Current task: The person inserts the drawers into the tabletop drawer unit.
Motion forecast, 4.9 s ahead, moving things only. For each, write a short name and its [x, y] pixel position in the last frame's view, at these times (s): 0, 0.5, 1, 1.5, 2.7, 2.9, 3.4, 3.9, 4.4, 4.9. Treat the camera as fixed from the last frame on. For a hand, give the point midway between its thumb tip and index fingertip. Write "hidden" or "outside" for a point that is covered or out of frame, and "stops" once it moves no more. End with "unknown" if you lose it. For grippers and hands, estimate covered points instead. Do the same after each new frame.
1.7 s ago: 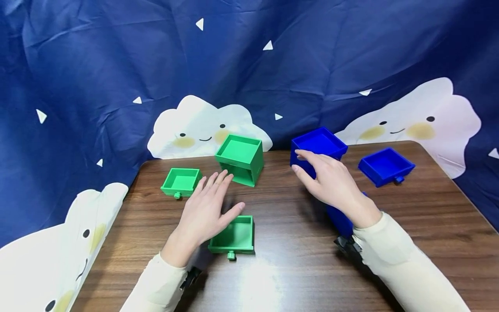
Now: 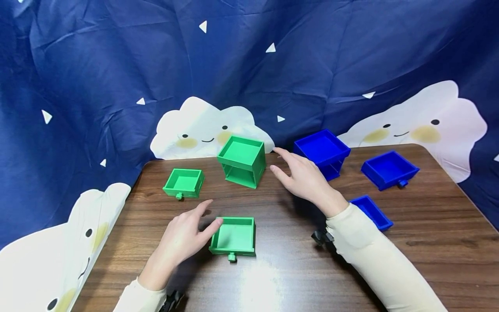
green plastic drawer: [234, 236] [234, 236] [234, 236] [234, 236] [234, 236] [233, 236] [234, 234] [232, 233] [233, 231] [230, 219]
left hand: [222, 209] [218, 219] [215, 230] [218, 247] [236, 263] [238, 265] [241, 259] [238, 256] [236, 250] [233, 235]

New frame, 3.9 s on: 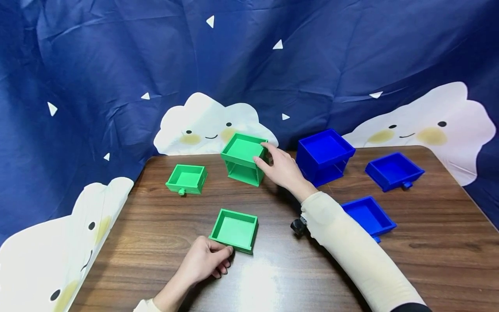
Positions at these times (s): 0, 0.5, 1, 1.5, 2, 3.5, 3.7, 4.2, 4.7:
green plastic drawer: [235, 231] [235, 229] [233, 217] [232, 208] [233, 204] [236, 192] stops
left hand: [240, 254] [238, 248] [236, 233] [236, 224] [237, 219] [239, 207] [240, 206] stops

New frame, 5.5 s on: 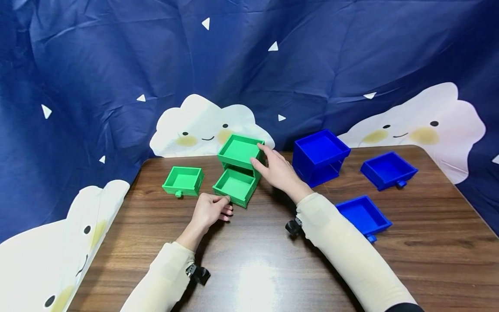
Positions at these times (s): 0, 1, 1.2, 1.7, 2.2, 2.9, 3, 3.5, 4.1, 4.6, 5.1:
green plastic drawer: [235, 187] [234, 186] [235, 185] [236, 182] [238, 177] [241, 174] stops
left hand: [237, 200] [237, 198] [238, 197] [240, 195] [242, 189] [245, 184] [246, 183] [247, 183] [241, 186] [229, 188] [213, 191]

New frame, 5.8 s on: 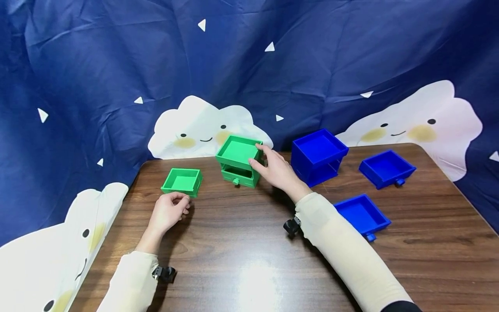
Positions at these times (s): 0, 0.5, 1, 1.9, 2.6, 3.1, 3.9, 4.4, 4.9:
left hand: [195, 198] [186, 200] [182, 199] [186, 199] [187, 197] [185, 197] [182, 195] [183, 197] [188, 198]

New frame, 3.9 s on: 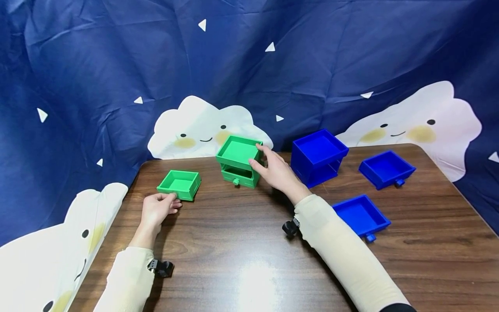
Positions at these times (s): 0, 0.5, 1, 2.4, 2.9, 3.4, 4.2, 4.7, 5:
green plastic drawer: [179, 185] [181, 186] [186, 186] [207, 186] [213, 184] [217, 184] [221, 181] [225, 181] [227, 180]
left hand: [182, 195] [183, 198] [188, 198] [208, 197] [215, 196] [219, 197] [223, 195] [227, 194] [229, 193]

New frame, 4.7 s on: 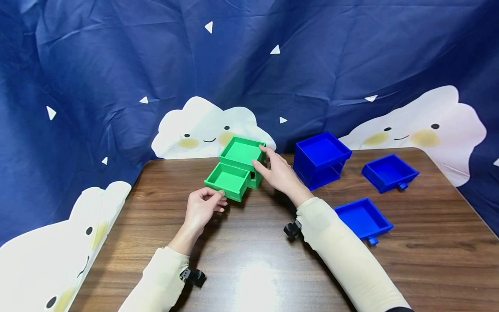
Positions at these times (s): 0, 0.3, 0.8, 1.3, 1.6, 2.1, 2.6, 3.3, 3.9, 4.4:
green plastic drawer: [228, 181] [230, 180] [232, 180] [234, 179] [235, 177] [235, 176] [237, 174] [239, 171] stops
left hand: [230, 194] [232, 194] [234, 194] [236, 192] [238, 190] [239, 189] [241, 186] [243, 182] stops

